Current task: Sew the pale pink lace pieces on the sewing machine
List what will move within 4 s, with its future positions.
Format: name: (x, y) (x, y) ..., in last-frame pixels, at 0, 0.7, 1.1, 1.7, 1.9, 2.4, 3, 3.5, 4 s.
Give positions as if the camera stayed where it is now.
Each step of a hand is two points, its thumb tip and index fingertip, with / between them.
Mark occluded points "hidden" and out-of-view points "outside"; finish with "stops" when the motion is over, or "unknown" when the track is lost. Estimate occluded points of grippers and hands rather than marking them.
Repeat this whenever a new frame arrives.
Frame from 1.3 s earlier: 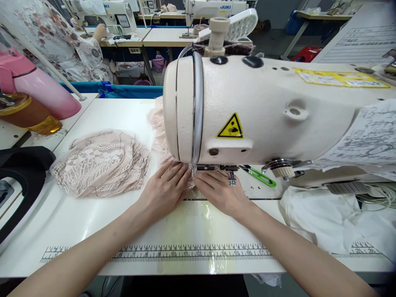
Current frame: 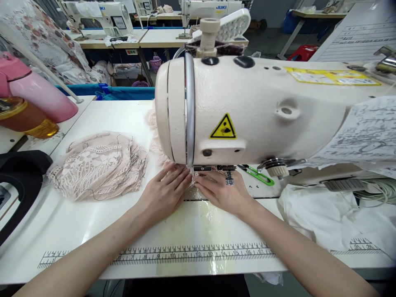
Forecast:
pale pink lace piece: (184, 172) (164, 158) (162, 158) (162, 156) (162, 157) (160, 155) stops
pale pink lace piece: (99, 166) (99, 166) (99, 166) (99, 166) (99, 166) (99, 166) (101, 167) (117, 179) (158, 184)
left hand: (186, 188)/(194, 177) (181, 182)/(191, 173) (183, 183)/(190, 172) (186, 185)/(189, 172) (187, 184)/(189, 172) (182, 173)/(183, 169) (128, 157)/(126, 142) (127, 179)/(144, 173) (131, 162)/(130, 159)
right hand: (199, 183)/(196, 177) (194, 187)/(190, 177) (195, 186)/(192, 174) (194, 185)/(191, 172) (194, 184)/(192, 170) (200, 178)/(196, 168) (209, 180)/(198, 176) (201, 176)/(197, 172) (200, 178)/(196, 172)

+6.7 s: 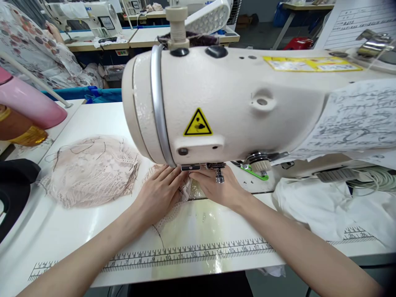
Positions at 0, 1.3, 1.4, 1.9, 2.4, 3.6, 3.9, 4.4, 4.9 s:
pale pink lace piece: (175, 195) (171, 181) (172, 180) (173, 182) (171, 184) (174, 182) stops
left hand: (180, 186)/(187, 170) (165, 195)/(172, 189) (165, 185)/(172, 190) (173, 188)/(182, 184) (172, 191)/(185, 177) (181, 188)/(188, 173) (178, 189)/(188, 175) (173, 186)/(184, 174) (176, 188)/(183, 172)

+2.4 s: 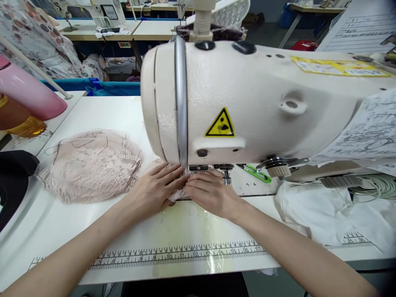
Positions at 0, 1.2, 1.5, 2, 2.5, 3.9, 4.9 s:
left hand: (175, 190)/(189, 177) (184, 187)/(191, 172) (181, 188)/(192, 175) (176, 186)/(188, 174) (180, 187)/(187, 171) (179, 184)/(186, 179) (167, 187)/(180, 186)
right hand: (190, 188)/(182, 193) (199, 179)/(194, 178) (198, 179)/(193, 179) (193, 182)/(188, 185) (194, 181)/(189, 183) (201, 178)/(193, 172) (186, 197)/(186, 193)

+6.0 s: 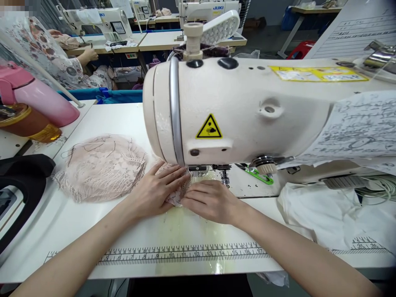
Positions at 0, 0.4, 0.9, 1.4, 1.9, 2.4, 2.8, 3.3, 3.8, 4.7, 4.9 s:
pale pink lace piece: (175, 182) (175, 182) (176, 181) (177, 177) (172, 171) (170, 168) (169, 165) (164, 160) (161, 155) (156, 151) (156, 151)
left hand: (177, 195)/(190, 175) (180, 195)/(192, 175) (182, 195)/(194, 176) (180, 190)/(193, 179) (177, 186)/(188, 178) (178, 183)/(187, 174) (181, 183)/(187, 173) stops
right hand: (186, 197)/(185, 201) (193, 191)/(190, 198) (197, 184)/(198, 189) (198, 182)/(196, 186) (194, 185)/(187, 189) (198, 179)/(192, 185) (200, 180)/(194, 178) (197, 175)/(191, 171) (199, 181)/(192, 173) (195, 183)/(190, 172) (195, 181)/(191, 170)

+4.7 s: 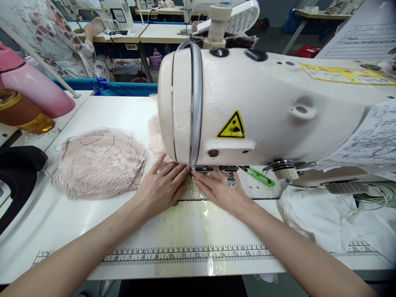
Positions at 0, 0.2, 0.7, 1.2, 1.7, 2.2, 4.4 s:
pale pink lace piece: (158, 148) (158, 148) (157, 147) (165, 148) (163, 157) stops
pale pink lace piece: (98, 163) (98, 163) (98, 163) (98, 163) (102, 159) (19, 155) (180, 209)
left hand: (186, 182)/(191, 170) (186, 183)/(192, 169) (186, 183)/(191, 168) (171, 173)/(172, 165) (129, 171)/(128, 172) outside (195, 193)/(198, 172)
right hand: (197, 182)/(193, 171) (197, 181)/(193, 169) (202, 180)/(196, 170) (202, 173)/(200, 167) (204, 173)/(201, 166) (203, 171)/(202, 170) unknown

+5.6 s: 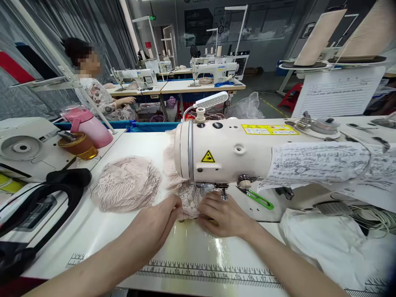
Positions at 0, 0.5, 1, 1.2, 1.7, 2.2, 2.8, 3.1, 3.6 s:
left hand: (175, 210)/(180, 213) (198, 218)/(191, 225) (193, 217)/(195, 220) (192, 216)/(194, 220) (191, 215)/(196, 210) (191, 216)/(197, 208) (191, 211)/(200, 206) (191, 211)/(196, 204) (188, 205)/(192, 199)
right hand: (201, 219)/(202, 215) (204, 213)/(203, 213) (200, 221)/(198, 209) (203, 214)/(201, 216) (203, 216)/(198, 215) (203, 212)/(199, 212) (205, 203)/(199, 204) (201, 209)/(198, 210) (198, 206)/(195, 209)

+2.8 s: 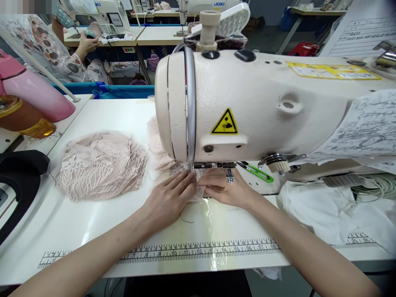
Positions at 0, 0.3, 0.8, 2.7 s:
left hand: (186, 193)/(196, 186) (187, 194)/(191, 185) (183, 187)/(187, 179) (187, 186)/(192, 181)
right hand: (203, 183)/(196, 185) (198, 190)/(194, 191) (195, 187)/(191, 190) (203, 177)/(194, 176)

